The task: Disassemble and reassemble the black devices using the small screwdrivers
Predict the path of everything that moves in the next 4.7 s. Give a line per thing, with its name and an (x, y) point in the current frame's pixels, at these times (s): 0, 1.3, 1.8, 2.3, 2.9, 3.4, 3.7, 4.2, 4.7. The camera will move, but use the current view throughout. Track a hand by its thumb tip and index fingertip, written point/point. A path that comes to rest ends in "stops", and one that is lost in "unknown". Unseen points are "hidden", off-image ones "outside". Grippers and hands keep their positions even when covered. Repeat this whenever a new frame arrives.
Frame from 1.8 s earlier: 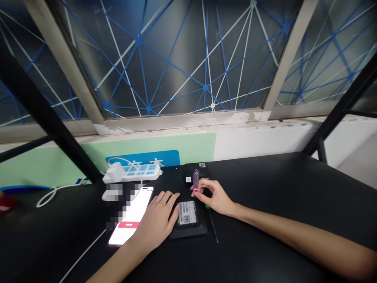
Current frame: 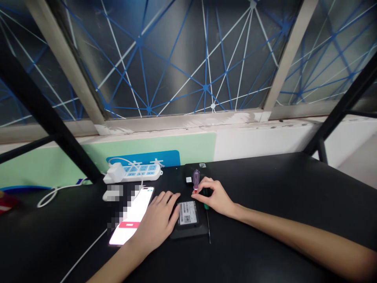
purple-handled small screwdriver: (196, 182) (202, 179) (204, 179) (206, 180) (206, 182) (207, 181) (206, 181) (200, 183) (196, 185)
left hand: (179, 206)/(183, 196) (179, 206)/(182, 195) (179, 206)/(183, 196) (181, 209)/(187, 198) (185, 213)/(193, 198) (183, 210)/(189, 196) (180, 206)/(183, 195) stops
right hand: (193, 195)/(195, 196) (197, 189)/(195, 192) (198, 187)/(196, 189) (198, 187)/(198, 186) (196, 188)/(198, 190) (198, 188)/(200, 189) (200, 189)/(201, 190) (198, 192)/(196, 191) (195, 195)/(198, 195)

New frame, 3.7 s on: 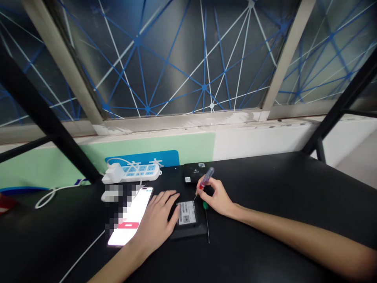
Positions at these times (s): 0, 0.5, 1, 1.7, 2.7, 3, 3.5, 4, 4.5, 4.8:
purple-handled small screwdriver: (205, 181) (199, 183) (195, 185) (197, 182) (197, 182) (197, 182) (196, 182) (199, 185) (194, 183) (193, 183)
right hand: (198, 189)/(199, 190) (197, 192)/(195, 191) (193, 195)/(197, 195) stops

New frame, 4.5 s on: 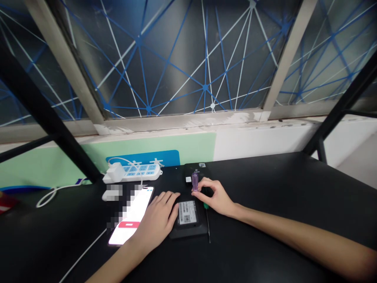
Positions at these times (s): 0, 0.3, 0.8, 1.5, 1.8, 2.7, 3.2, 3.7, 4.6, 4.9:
purple-handled small screwdriver: (195, 182) (194, 182) (194, 182) (198, 182) (199, 183) (194, 183) (198, 181) (204, 179) (207, 181) (207, 181)
right hand: (194, 193)/(195, 193) (193, 194)/(194, 193) (194, 193)/(195, 192) (194, 193)/(195, 193) (193, 193)/(195, 194) (194, 193)/(195, 193) (196, 189)/(197, 190) (198, 185)/(198, 186) stops

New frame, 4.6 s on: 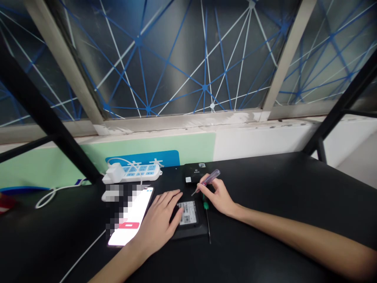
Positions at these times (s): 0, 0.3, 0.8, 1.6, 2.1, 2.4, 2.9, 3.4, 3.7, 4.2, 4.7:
purple-handled small screwdriver: (207, 181) (207, 181) (206, 182) (197, 183) (196, 183) (199, 184) (196, 181) (192, 184) (192, 186) (192, 183) (193, 180)
right hand: (199, 184)/(200, 189) (199, 186)/(199, 191) (198, 187)/(199, 192) (193, 194)/(193, 197) (192, 195)/(193, 196) (192, 196)/(192, 195) (192, 195)/(191, 195) (192, 195)/(190, 196) (191, 197)/(195, 195) (192, 195)/(195, 196) (192, 194)/(194, 196)

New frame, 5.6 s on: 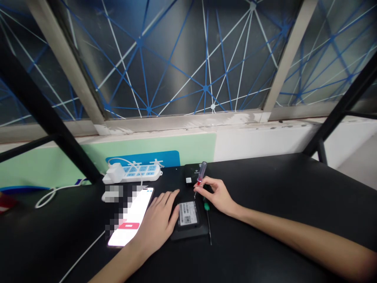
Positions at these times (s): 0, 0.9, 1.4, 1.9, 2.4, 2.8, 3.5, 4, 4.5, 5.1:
purple-handled small screwdriver: (200, 177) (208, 184) (210, 181) (209, 180) (208, 181) (207, 181) (206, 184) (204, 191) (201, 191) (197, 185)
left hand: (178, 206)/(182, 192) (186, 216)/(193, 198) (184, 212)/(187, 194) (180, 205)/(182, 197) (179, 207)/(166, 218) (176, 206)/(164, 220) (176, 204)/(164, 225) stops
right hand: (196, 188)/(198, 191) (195, 190)/(196, 190) (197, 188)/(197, 184) (199, 187)/(198, 183) (198, 187)/(199, 183) (197, 190)/(199, 188) (197, 193)/(198, 194) (198, 202)/(198, 203) (195, 201)/(193, 199) (193, 203)/(195, 200)

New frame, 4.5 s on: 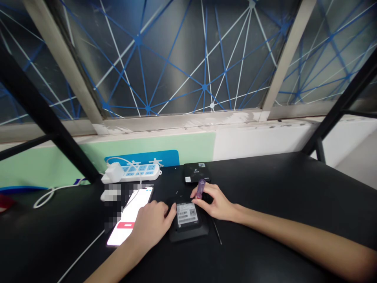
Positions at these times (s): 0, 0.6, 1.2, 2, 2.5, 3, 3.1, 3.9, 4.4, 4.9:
left hand: (174, 203)/(164, 223) (174, 204)/(165, 223) (174, 204)/(164, 224) (174, 204)/(164, 224) (174, 202)/(171, 198) (175, 203)/(176, 197) stops

